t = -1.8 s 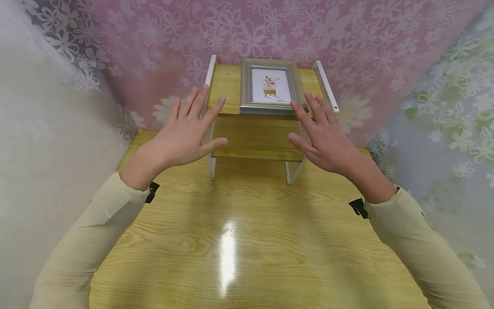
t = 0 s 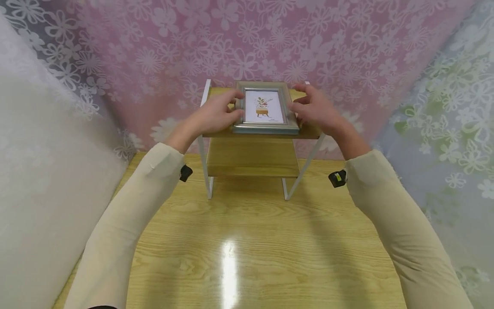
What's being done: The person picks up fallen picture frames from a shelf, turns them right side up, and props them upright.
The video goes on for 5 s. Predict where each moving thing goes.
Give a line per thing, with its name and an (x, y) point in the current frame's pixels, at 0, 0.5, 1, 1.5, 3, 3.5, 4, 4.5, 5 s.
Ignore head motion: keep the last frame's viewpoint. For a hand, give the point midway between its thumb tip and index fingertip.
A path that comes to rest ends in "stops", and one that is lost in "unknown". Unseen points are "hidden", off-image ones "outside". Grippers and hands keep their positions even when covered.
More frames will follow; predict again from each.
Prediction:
silver-beige picture frame with plant print: (264, 107) (262, 107) (263, 107) (262, 107) (265, 87) (265, 87) (264, 87) (267, 80) (269, 81)
left hand: (250, 105) (245, 109) (245, 110) (243, 109) (243, 97) stops
right hand: (296, 96) (293, 102) (293, 105) (290, 107) (297, 98) (299, 98) (298, 98) stops

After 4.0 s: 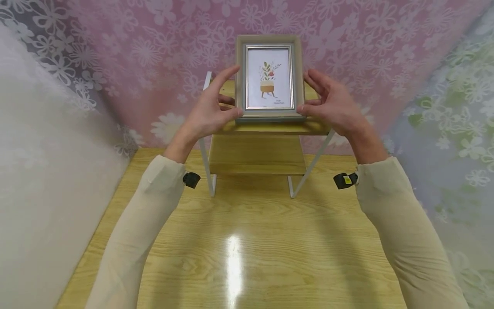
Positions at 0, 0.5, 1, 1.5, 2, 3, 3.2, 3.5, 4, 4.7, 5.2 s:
silver-beige picture frame with plant print: (269, 78) (272, 71) (274, 72) (276, 70) (276, 68) (279, 66) (279, 66) (281, 64) stops

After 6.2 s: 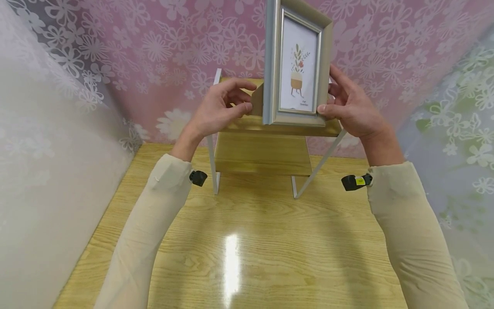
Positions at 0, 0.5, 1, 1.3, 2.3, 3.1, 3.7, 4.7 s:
left hand: (258, 99) (258, 98) (257, 97) (256, 96) (254, 96) (253, 91) (258, 89) (260, 93)

